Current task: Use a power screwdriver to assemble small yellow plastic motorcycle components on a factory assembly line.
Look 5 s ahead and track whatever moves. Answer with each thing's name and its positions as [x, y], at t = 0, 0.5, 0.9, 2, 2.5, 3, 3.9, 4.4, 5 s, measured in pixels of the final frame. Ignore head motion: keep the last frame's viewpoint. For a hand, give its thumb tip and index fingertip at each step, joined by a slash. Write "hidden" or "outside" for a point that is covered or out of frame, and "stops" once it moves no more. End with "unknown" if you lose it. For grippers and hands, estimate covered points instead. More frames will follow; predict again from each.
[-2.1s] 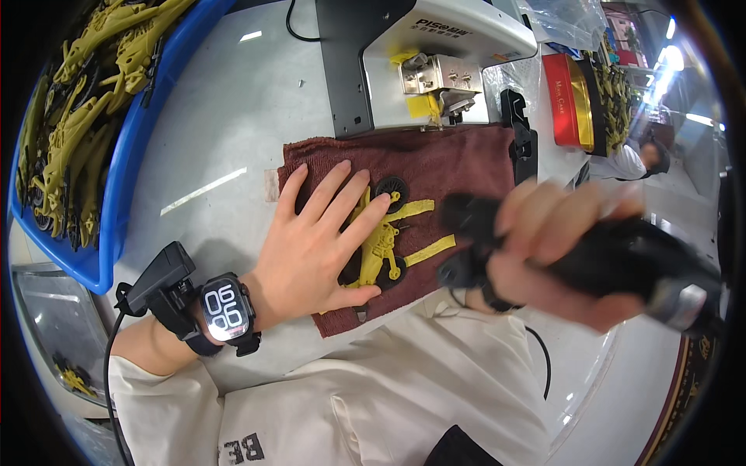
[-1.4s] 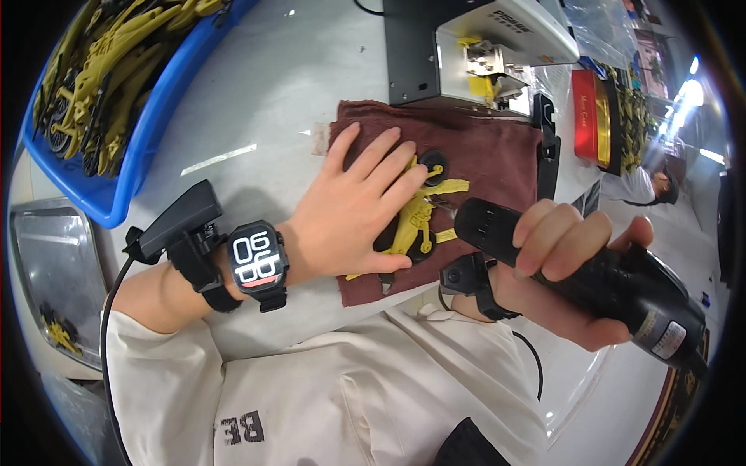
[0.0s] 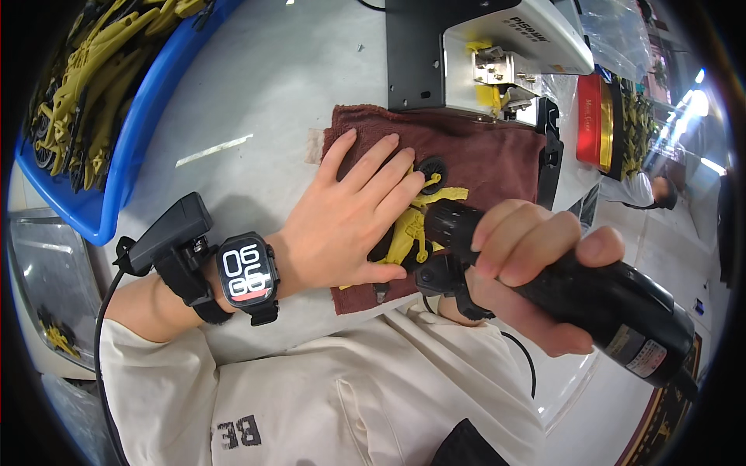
black power screwdriver: [571, 285] [652, 176] [601, 311] [598, 240] [596, 220] [645, 223] [567, 343] [587, 315] [635, 247]
yellow toy motorcycle: [408, 221] [407, 218] [409, 221] [409, 213] [407, 214] [411, 214] [408, 200] [408, 201] [407, 192]
left hand: [397, 270]/[420, 177] [396, 265]/[417, 177] [396, 266]/[420, 175] [396, 267]/[416, 177] [395, 268]/[412, 183] [393, 264]/[430, 180] [391, 250]/[420, 155] [393, 251]/[424, 154] [392, 248]/[413, 147]
right hand: [569, 372]/[603, 246] [713, 273]/[708, 140] [599, 393]/[648, 267] [620, 337]/[643, 195] [617, 310]/[621, 177] [687, 348]/[722, 225] [546, 406]/[599, 307] [580, 386]/[622, 288] [667, 342]/[698, 208]

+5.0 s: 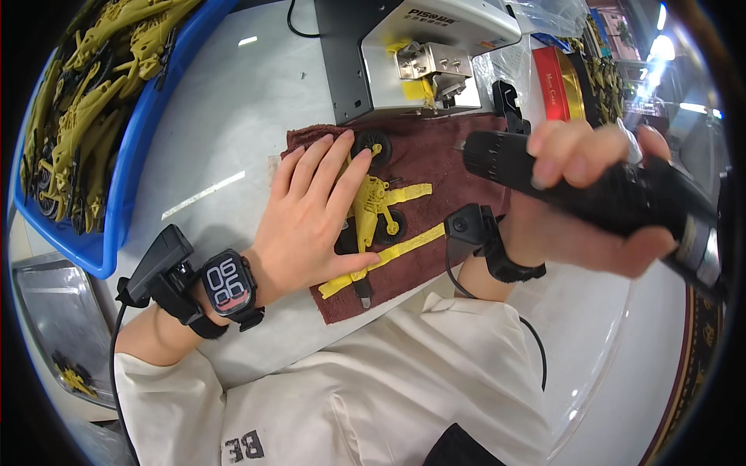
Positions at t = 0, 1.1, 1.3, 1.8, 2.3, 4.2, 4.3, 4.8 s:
black power screwdriver: [594, 192] [540, 288] [528, 313] [504, 337] [559, 256] [581, 200] [581, 172] [553, 79]
yellow toy motorcycle: [369, 198] [373, 202] [373, 203] [370, 201] [351, 198] [70, 358] stops
left hand: [368, 253]/[365, 155] [366, 257]/[366, 156] [361, 255]/[368, 157] [362, 251]/[363, 160] [361, 252]/[359, 144] [312, 180]/[307, 124] [309, 163]/[306, 130] [300, 132]/[297, 116]
right hand: [666, 284]/[654, 126] [555, 384]/[587, 242] [533, 403]/[552, 277] [464, 404]/[475, 302] [594, 298]/[595, 198] [601, 189]/[605, 164] [599, 154]/[602, 134] [593, 74]/[561, 49]

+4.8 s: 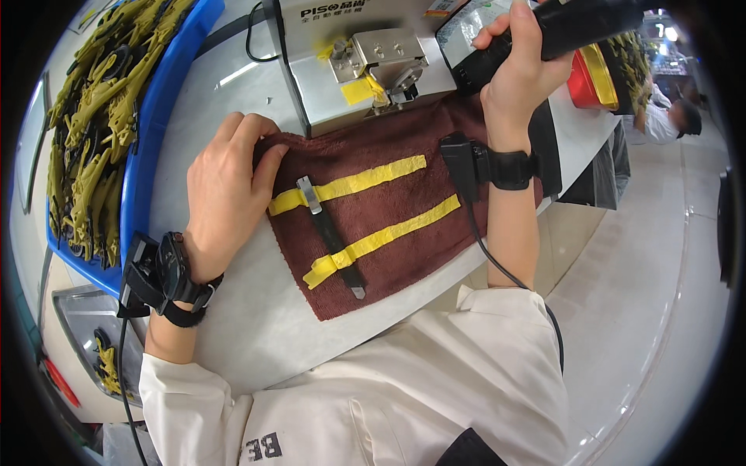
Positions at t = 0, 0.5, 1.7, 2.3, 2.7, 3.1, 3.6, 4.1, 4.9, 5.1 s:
black power screwdriver: [542, 35] [577, 218] [575, 199] [575, 194] [594, 89] [567, 150] [545, 266] [538, 250] [490, 231] [579, 120]
yellow toy motorcycle: hidden hidden [350, 221] [358, 216] [368, 214] stops
left hand: [275, 152]/[269, 137] [329, 267]/[304, 171] [336, 267]/[355, 235] [359, 270]/[358, 178] [365, 267]/[364, 170] [361, 267]/[362, 170] [361, 268]/[368, 179] [361, 270]/[359, 176] stops
right hand: [584, 16]/outside [589, 203]/[610, 143] [574, 178]/[592, 143] [586, 175]/[594, 147] unknown

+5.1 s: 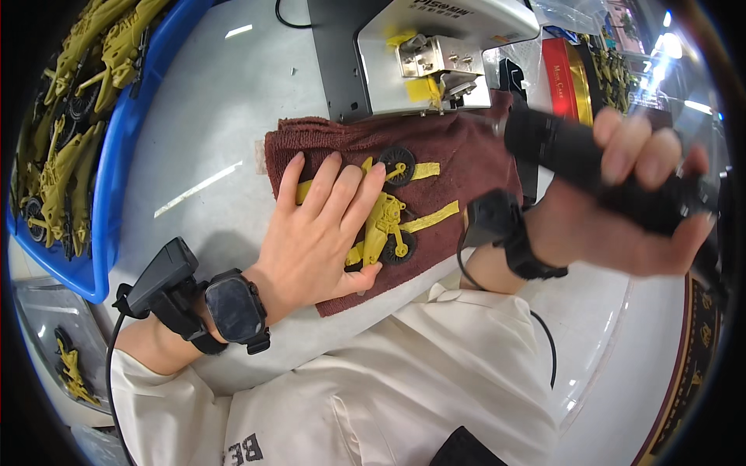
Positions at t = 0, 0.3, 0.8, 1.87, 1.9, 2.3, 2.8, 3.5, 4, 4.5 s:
black power screwdriver: [612, 175] [601, 185] [552, 247] [575, 191] [575, 181] [610, 208] [595, 291] [540, 322] [607, 104] [522, 376]
right hand: [700, 254]/[704, 155] [684, 249]/[677, 127] [548, 322]/[570, 172] [606, 222]/[593, 107] [591, 199]/[572, 95] [651, 264]/[651, 151] [598, 371]/[638, 249] [515, 368]/[549, 273] [690, 111]/[632, 28] [497, 433]/[556, 356]

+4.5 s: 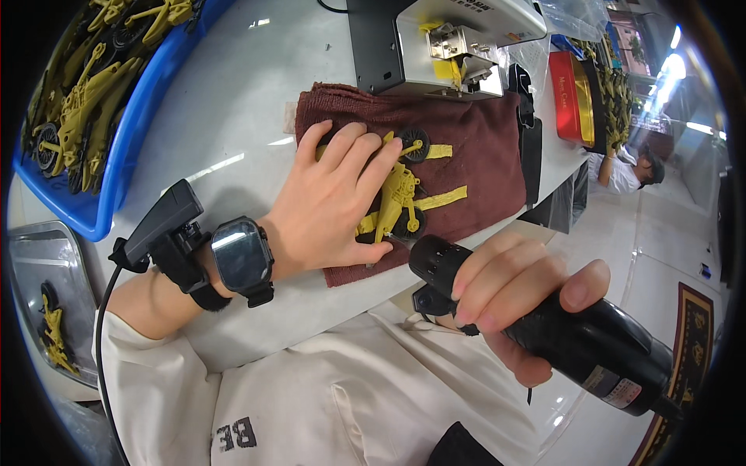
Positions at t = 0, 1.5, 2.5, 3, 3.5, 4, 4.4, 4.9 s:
black power screwdriver: [548, 320] [552, 149] [562, 156] [562, 160] [564, 160] [557, 157] stops
yellow toy motorcycle: [397, 189] [50, 339] stops
yellow toy motorcycle: hidden hidden [371, 183] [388, 179] stops
blue bin of toy motorcycles: [93, 99] [93, 99] [93, 99] [93, 99] [140, 1] [137, 18] [140, 9] [164, 23]
right hand: [523, 393]/[580, 290] [581, 136]/[572, 112] [566, 141]/[574, 119] [567, 145]/[574, 124] [564, 143]/[569, 126] stops

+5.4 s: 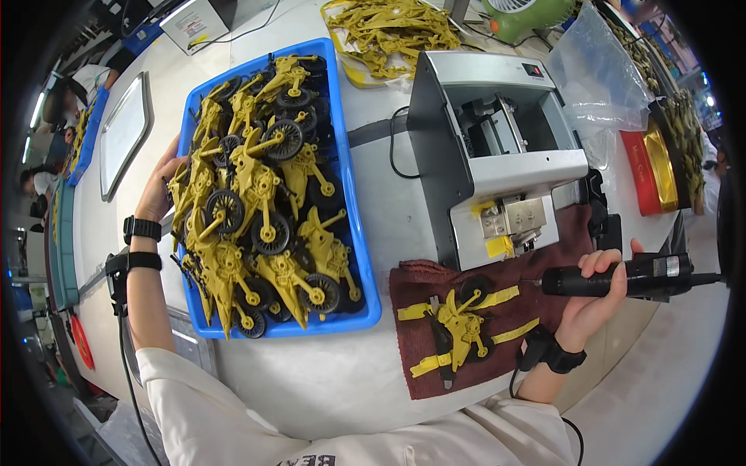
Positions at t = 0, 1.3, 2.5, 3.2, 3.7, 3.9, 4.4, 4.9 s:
black power screwdriver: [620, 277] [648, 229] [561, 388] [571, 374] [620, 321] [620, 265] [547, 394] [575, 386]
blue bin of toy motorcycles: [270, 198] [281, 251] stops
left hand: [184, 158]/[188, 134] [448, 369]/[471, 316] [444, 368]/[459, 312] [447, 372]/[464, 307] [445, 371]/[462, 308] [444, 372]/[461, 303] [445, 371]/[459, 299] [447, 372]/[464, 304]
right hand: [623, 265]/[633, 237] [707, 247]/[655, 148] outside/[612, 331] [576, 437]/[587, 333] unknown

